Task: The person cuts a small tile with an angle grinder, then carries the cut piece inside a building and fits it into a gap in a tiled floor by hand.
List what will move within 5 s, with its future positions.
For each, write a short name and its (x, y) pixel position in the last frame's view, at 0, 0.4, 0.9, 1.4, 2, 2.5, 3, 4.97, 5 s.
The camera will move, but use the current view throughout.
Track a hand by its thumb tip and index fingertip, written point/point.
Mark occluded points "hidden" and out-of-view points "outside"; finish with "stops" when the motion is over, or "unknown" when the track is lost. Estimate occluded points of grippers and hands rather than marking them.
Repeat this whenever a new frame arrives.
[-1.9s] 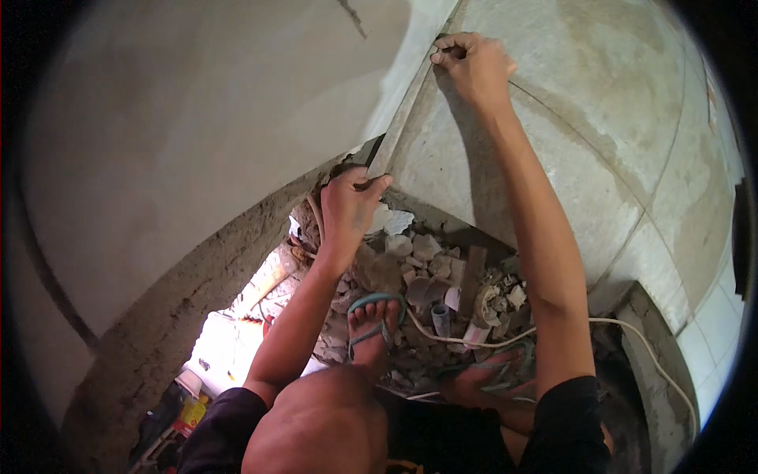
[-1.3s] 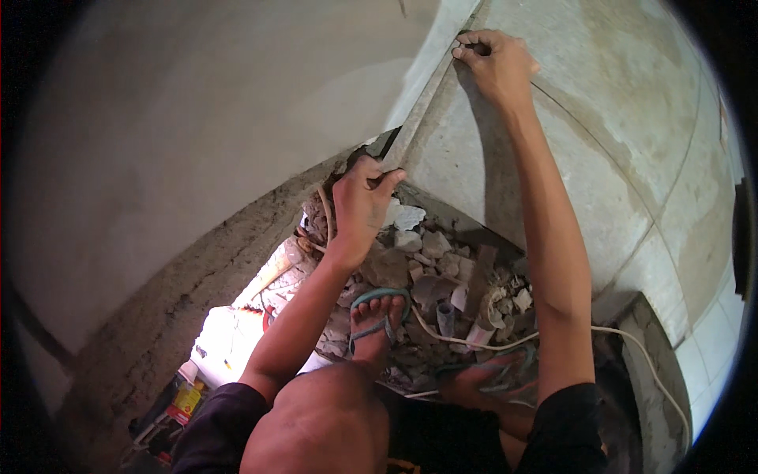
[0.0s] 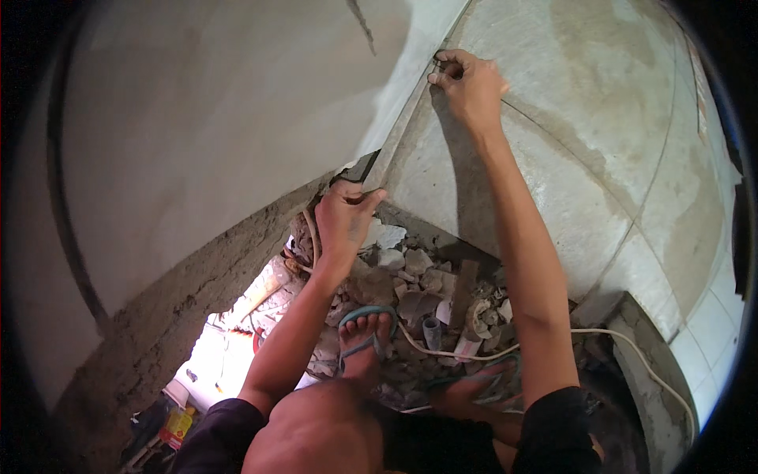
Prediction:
narrow tapered tile strip: (399, 127) (399, 129) (397, 129) (394, 132) (397, 129) (448, 199) outside hidden hidden
left hand: (378, 192)/(361, 195) (378, 193)/(360, 195) (375, 200)/(362, 187) (370, 196)/(362, 186) (371, 191)/(363, 183) (389, 276)/(386, 267) outside unknown
right hand: (435, 73)/(443, 58) (433, 75)/(439, 63) (440, 73)/(439, 70) (440, 72)/(439, 68) (436, 70)/(440, 58) (505, 128)/(504, 124) outside unknown

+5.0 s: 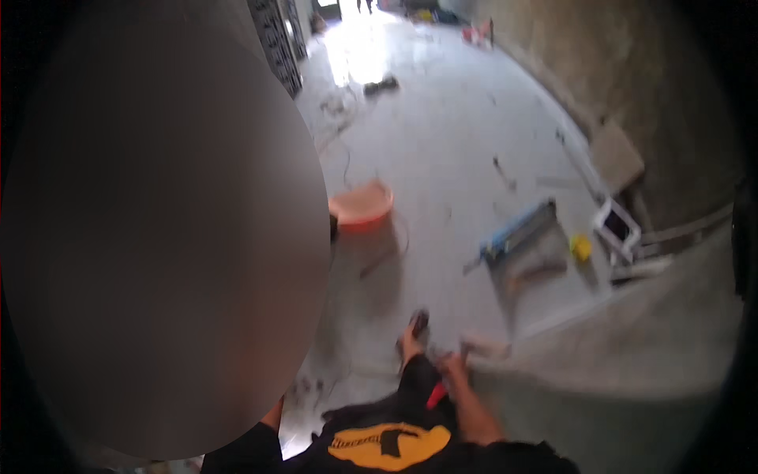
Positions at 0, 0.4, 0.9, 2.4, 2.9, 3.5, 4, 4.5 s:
narrow tapered tile strip: hidden hidden (381, 76) (392, 7) (384, 4) outside outside outside
left hand: (305, 246)/(303, 249) (341, 312)/(331, 327) (382, 74)/(385, 78) (394, 6)/(393, 9) (373, 8)/(375, 10) (363, 20)/(359, 23) (351, 13)/(351, 14) outside
right hand: (438, 362)/(446, 360) (471, 199)/(472, 190) (456, 124)/(456, 128) (400, 8)/(399, 8) (390, 3)/(390, 3) outside outside outside

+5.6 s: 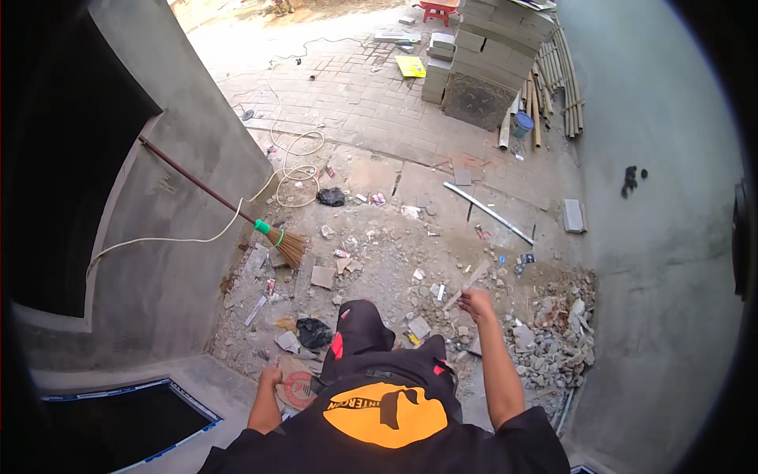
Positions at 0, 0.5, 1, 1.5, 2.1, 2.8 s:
narrow tapered tile strip: (465, 287) (464, 138) (403, 56) (370, 26) (388, 34) (399, 48)
left hand: (291, 376)/(288, 375) (344, 138)/(346, 135) (354, 104)/(347, 107) (326, 81)/(325, 85) (354, 22)/(353, 23) (399, 44)/(400, 41)
right hand: (468, 290)/(468, 294) (458, 140)/(458, 142) (405, 52)/(406, 55) (367, 28)/(369, 28) (388, 34)/(387, 34) (399, 48)/(399, 49)

